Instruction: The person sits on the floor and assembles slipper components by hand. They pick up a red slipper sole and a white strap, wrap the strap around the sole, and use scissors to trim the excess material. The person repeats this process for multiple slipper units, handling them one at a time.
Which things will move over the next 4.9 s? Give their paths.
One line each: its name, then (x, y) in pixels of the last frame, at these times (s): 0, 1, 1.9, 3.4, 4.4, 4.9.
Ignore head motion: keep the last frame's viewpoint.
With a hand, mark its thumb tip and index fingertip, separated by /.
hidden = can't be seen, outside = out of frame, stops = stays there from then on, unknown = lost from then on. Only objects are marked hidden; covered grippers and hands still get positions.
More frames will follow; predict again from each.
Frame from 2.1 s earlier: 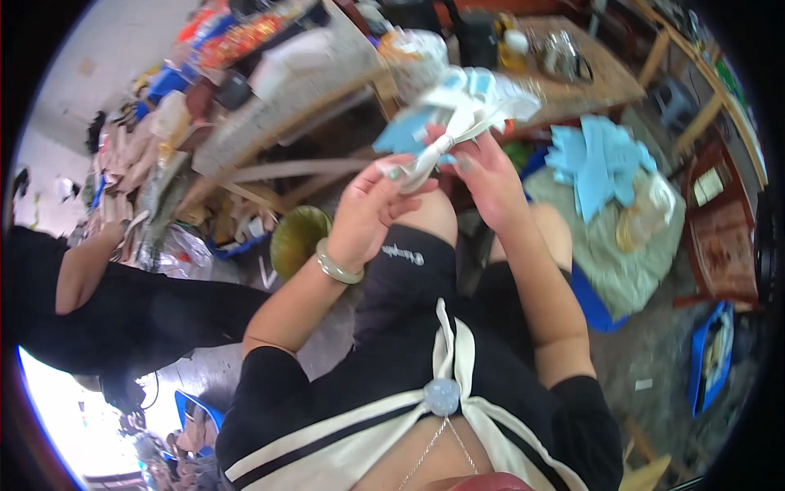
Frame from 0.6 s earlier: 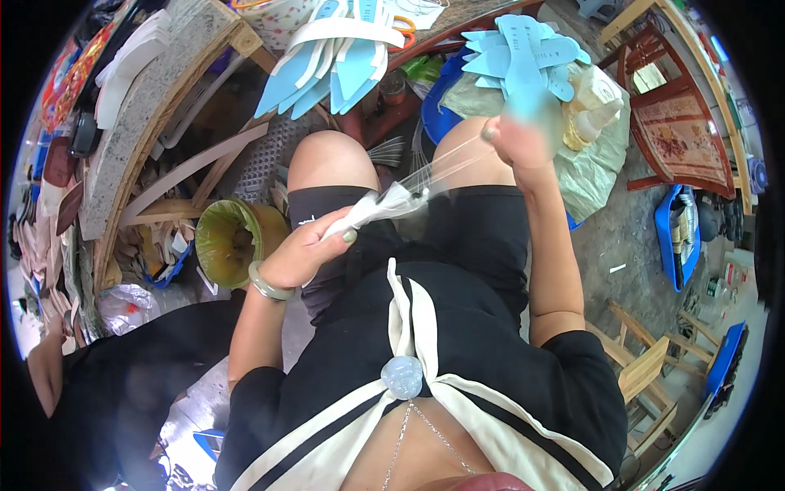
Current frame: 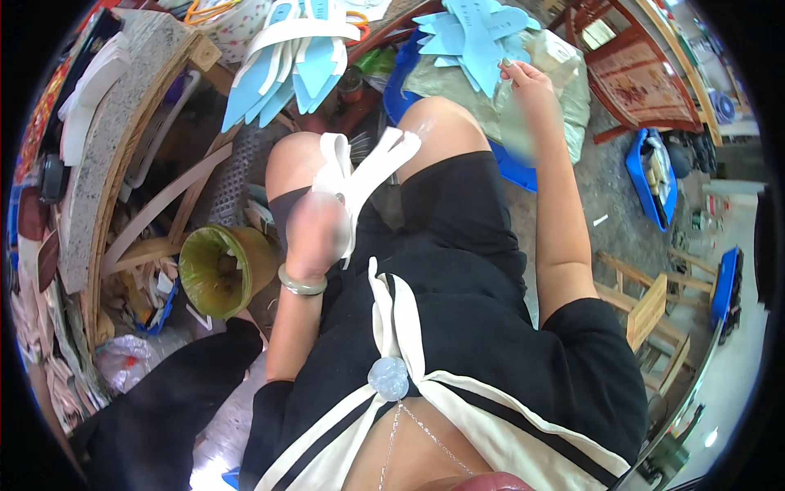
white strap: (374, 169) (405, 154) (367, 137) (444, 201) (405, 171) (407, 167)
white strap: (365, 166) (393, 145) (354, 132) (443, 154) (429, 95) (417, 90)
white fabric piece: (329, 182) (373, 153) (332, 148) (325, 183) stops
left hand: (335, 199)/(339, 178) (378, 162)/(385, 144) (339, 147)/(343, 129) (315, 169)/(313, 164) (411, 113)/(404, 94) (390, 107)/(399, 94)
right hand: (507, 62)/(499, 64) (480, 94)/(469, 73) outside (539, 163)/(533, 162) (448, 87)/(430, 81) (441, 70)/(422, 80)

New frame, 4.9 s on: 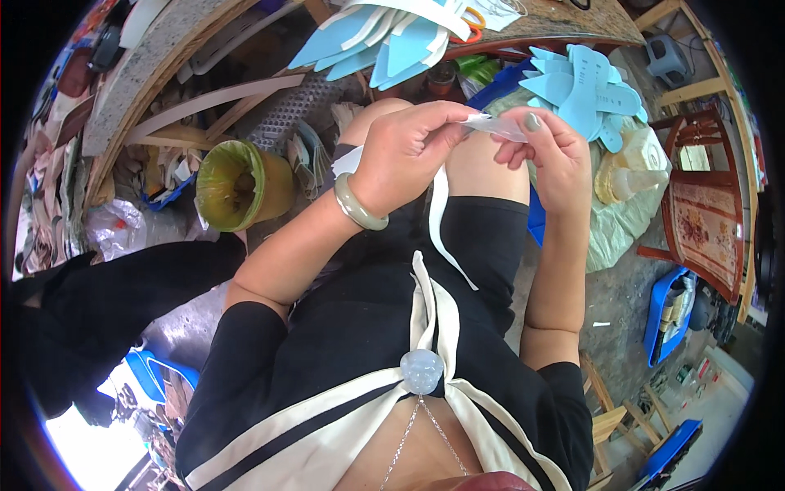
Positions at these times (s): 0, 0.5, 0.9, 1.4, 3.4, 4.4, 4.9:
white strap: (439, 196) (420, 213) (422, 207) (506, 158) (465, 108) (454, 189) (465, 187)
white strap: (491, 125) (520, 126) (510, 90) (479, 30) (572, 58) (411, 3) (411, 3)
left hand: (456, 128)/(470, 120) (452, 142)/(466, 134) (486, 146)/(489, 135) (308, 22)/(319, 23) (528, 37)/(533, 44) (222, 14)/outside (74, 86)/(70, 83)
right hand: (525, 118)/(502, 118) (535, 94)/(482, 146) (503, 115)/(489, 113) (711, 271)/(714, 261) (526, 186)/(527, 178) (571, 132)/(549, 117) (549, 166)/(541, 154)

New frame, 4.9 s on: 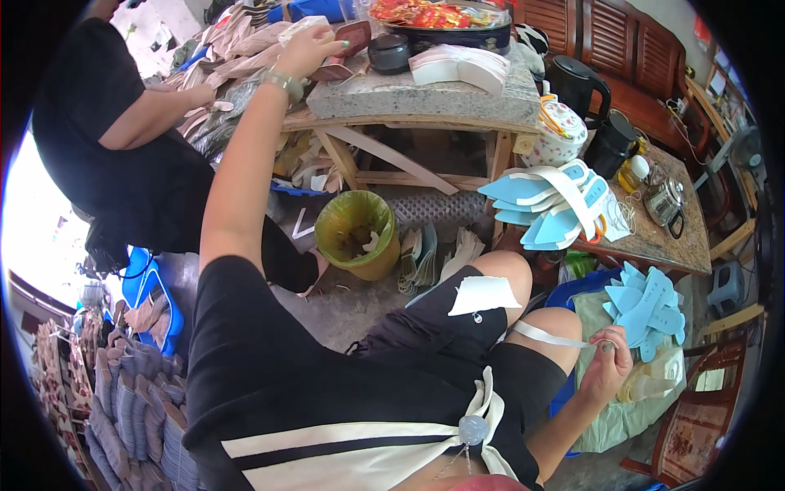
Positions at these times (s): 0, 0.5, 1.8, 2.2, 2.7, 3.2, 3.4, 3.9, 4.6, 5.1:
white strap: (548, 338) (538, 338) (567, 339) (544, 377) (569, 318) (570, 317) (572, 317) (566, 319) (569, 282) (551, 300)
red slipper sole with cream toe: hidden (277, 10) (595, 270) (548, 273) (547, 299) (550, 300) (553, 301) (555, 303) (548, 278) (553, 279)
left hand: (334, 42)/(330, 35) (256, 10)/(260, 12) (533, 191)/(563, 212) (555, 232)/(566, 242) (562, 262)/(568, 270) (565, 266)/(570, 271) (566, 268)/(573, 272) (567, 283)/(572, 274) (546, 237)/(582, 254) (562, 255)/(572, 257)
right hand: (603, 343)/(601, 335) (593, 336)/(592, 326) (603, 350)/(601, 338) (536, 385)/(537, 374) (592, 302)/(591, 293) (592, 301)/(593, 292) (593, 304)/(594, 295) (581, 307)/(583, 301) (577, 299)/(580, 284) (556, 300)/(550, 290)

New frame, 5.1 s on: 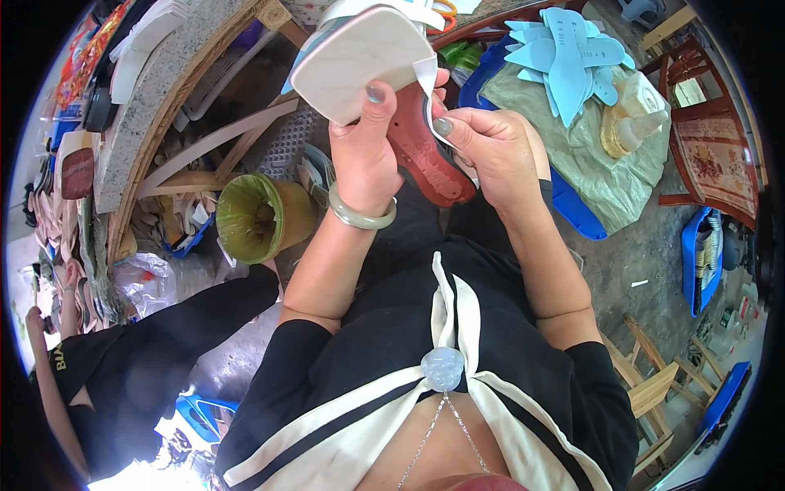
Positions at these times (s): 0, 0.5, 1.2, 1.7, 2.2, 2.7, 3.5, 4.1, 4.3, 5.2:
white strap: (437, 129) (444, 148) (449, 157) (424, 132) (419, 155) (412, 160) (501, 101) (448, 38) (409, 34) (368, 40)
red slipper sole with cream toe: (402, 110) (425, 129) (415, 118) (338, 106) (305, 122) (308, 119) (441, 141) (439, 139) (430, 129) (417, 140)
left hand: (375, 79)/(410, 63) (406, 84)/(427, 75) (423, 123)/(440, 98) (345, 90)/(373, 66) (299, 115)/(335, 68) (284, 140)/(356, 59) (468, 155)/(467, 135) (458, 73)/(472, 82) (403, 55)/(426, 38) (394, 63)/(391, 44)
right hand: (442, 124)/(427, 118) (452, 113)/(441, 123) (434, 97)/(431, 90) (470, 148)/(459, 135) (468, 179)/(464, 161) (453, 172)/(451, 157) (522, 72)/(511, 48) (505, 66)/(493, 43) (471, 96)/(467, 79) (454, 135)/(449, 120)

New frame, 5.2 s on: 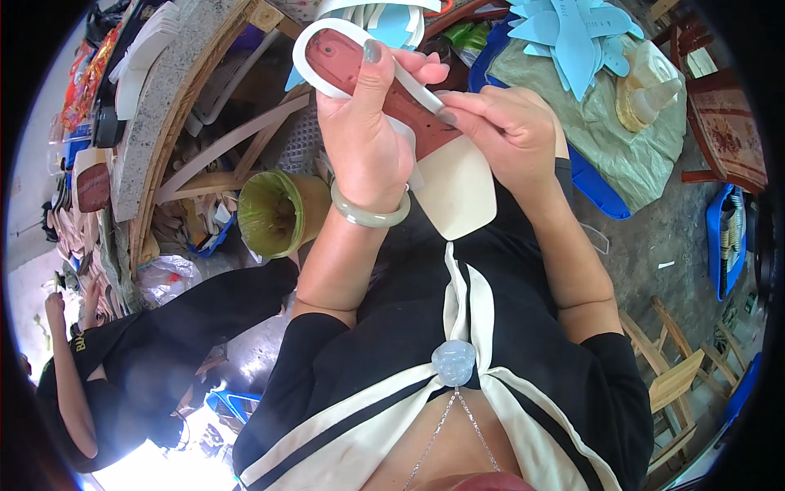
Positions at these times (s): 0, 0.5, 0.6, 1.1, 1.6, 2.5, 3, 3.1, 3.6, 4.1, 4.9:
white strap: (350, 29) (333, 41) (321, 46) (287, 72) (356, 68) (325, 78) (410, 103) (409, 139) (398, 53) (366, 29) (404, 9)
red slipper sole with cream toe: (411, 123) (403, 124) (398, 120) (373, 126) (404, 128) (381, 121) (375, 117) (339, 132) (398, 109) (407, 88) (432, 76)
left hand: (375, 48)/(374, 30) (425, 95)/(434, 87) (412, 90)/(427, 87) (409, 98)/(414, 94) (460, 133)/(457, 115) (432, 118)/(448, 96) (400, 142)/(423, 119) (369, 144)/(392, 128) (416, 119)/(434, 102) (432, 101)/(438, 72) (453, 90)/(461, 69)
right hand: (452, 115)/(445, 99) (449, 98)/(436, 90) (462, 96)/(446, 94) (473, 119)/(463, 116) (452, 134)/(448, 133) (466, 102)/(449, 93) (522, 110)/(510, 99) (569, 114)/(560, 109) (530, 53)/(528, 49) outside outside

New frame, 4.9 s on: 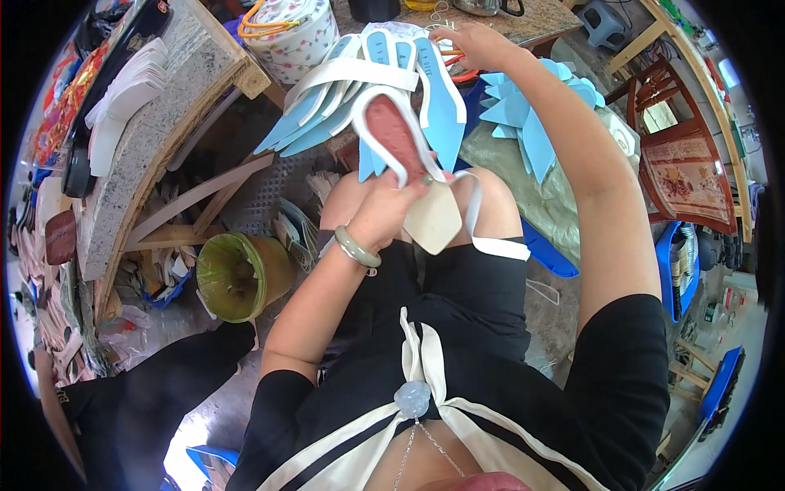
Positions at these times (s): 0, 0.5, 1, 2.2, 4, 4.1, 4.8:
white strap: (390, 92) (449, 58) (401, 43) (427, 279) (325, 168) (329, 157) (390, 119)
red slipper sole with cream toe: (408, 166) (452, 116) (413, 91) (413, 272) (386, 222) (390, 217) (432, 193)
orange-handled scissors: (451, 61) (439, 44) (502, 41) (585, 273) (556, 162) (554, 152) (521, 139)
stack of blue insoles with white edging: (368, 98) (366, 92) (363, 92) (363, 120) stops
left hand: (428, 183)/(436, 160) (456, 130)/(463, 123) (421, 100)/(427, 91) (426, 245)/(433, 215) (421, 231)/(428, 207) (427, 226)/(434, 202) (462, 206)/(467, 189)
right hand: (463, 56)/(431, 36) (455, 56)/(418, 31) (529, 37)/(497, 13) (604, 316)/(559, 239) (546, 168)/(555, 152) (550, 154)/(560, 138) (536, 156)/(541, 148)

